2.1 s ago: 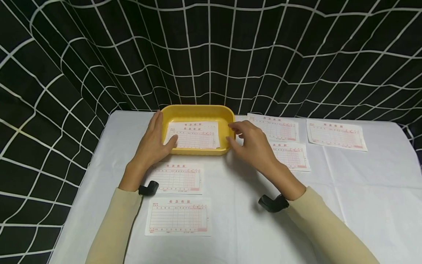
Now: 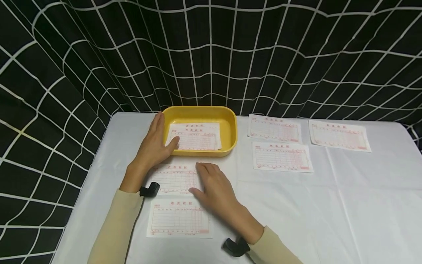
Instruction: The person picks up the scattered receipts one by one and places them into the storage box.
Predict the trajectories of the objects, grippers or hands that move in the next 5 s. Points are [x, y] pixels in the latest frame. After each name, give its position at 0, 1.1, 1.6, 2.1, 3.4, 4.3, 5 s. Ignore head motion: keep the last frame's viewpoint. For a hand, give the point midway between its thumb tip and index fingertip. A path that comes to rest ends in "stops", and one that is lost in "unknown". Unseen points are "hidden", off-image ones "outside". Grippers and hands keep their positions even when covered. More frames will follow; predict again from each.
white receipt with red print: [175, 180] [178, 178] [183, 172] [191, 171] [218, 159] [209, 127] [202, 135]
right hand: [204, 172] [207, 173] [215, 171] [224, 169] [249, 152] [241, 123] [235, 123]

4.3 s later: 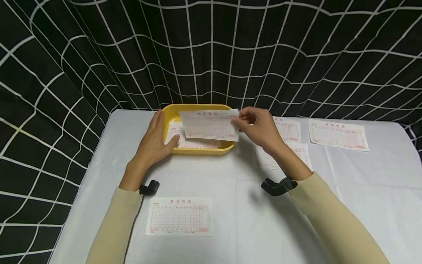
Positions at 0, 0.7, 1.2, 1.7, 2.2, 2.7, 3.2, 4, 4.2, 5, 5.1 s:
white receipt with red print: [210, 125] [202, 133] [201, 139] stops
right hand: [241, 122] [235, 122] [241, 119] [242, 131] [238, 150] [225, 174] [213, 197] [210, 205] [212, 205] [215, 207] [216, 208]

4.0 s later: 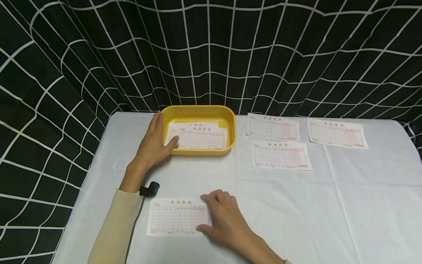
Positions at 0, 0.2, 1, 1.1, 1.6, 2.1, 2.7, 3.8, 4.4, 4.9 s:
white receipt with red print: [179, 217] [180, 216] [181, 215] [182, 215] [188, 217] [196, 213] [212, 186] [208, 135] [200, 123] [195, 126]
right hand: [210, 205] [212, 205] [215, 207] [216, 208] [223, 210] [231, 199] [246, 179] [242, 132] [230, 120] [222, 116]

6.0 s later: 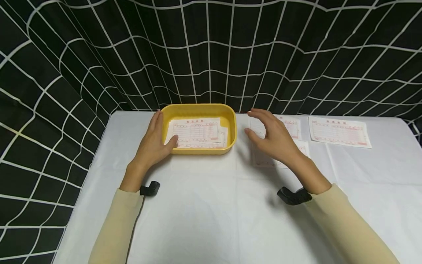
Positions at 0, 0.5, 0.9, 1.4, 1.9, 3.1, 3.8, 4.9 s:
white receipt with red print: [281, 155] [281, 155] [281, 155] [281, 155] [281, 155] [283, 153] [278, 148] [263, 126]
right hand: [253, 123] [273, 134] [290, 143] [301, 148] [299, 149] [302, 152] [302, 148] [293, 126]

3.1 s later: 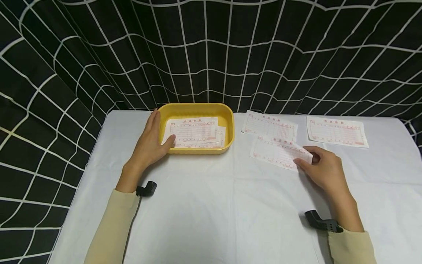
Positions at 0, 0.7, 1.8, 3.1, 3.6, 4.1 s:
white receipt with red print: [281, 153] [276, 148] [261, 125] [198, 135] stops
right hand: [300, 152] [300, 148] [291, 126] [225, 129] [233, 124] [259, 119]

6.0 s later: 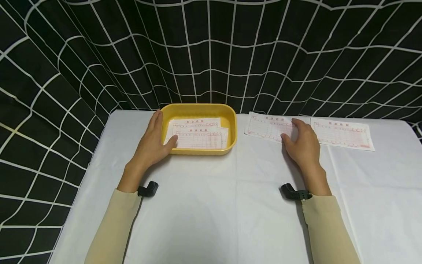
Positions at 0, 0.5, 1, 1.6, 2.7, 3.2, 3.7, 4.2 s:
white receipt with red print: [271, 128] [272, 127] [272, 128] [274, 127] [271, 120] [234, 126] [218, 126] [198, 125]
right hand: [291, 128] [293, 129] [295, 129] [298, 127] [298, 123] [263, 123] [248, 121] [227, 112]

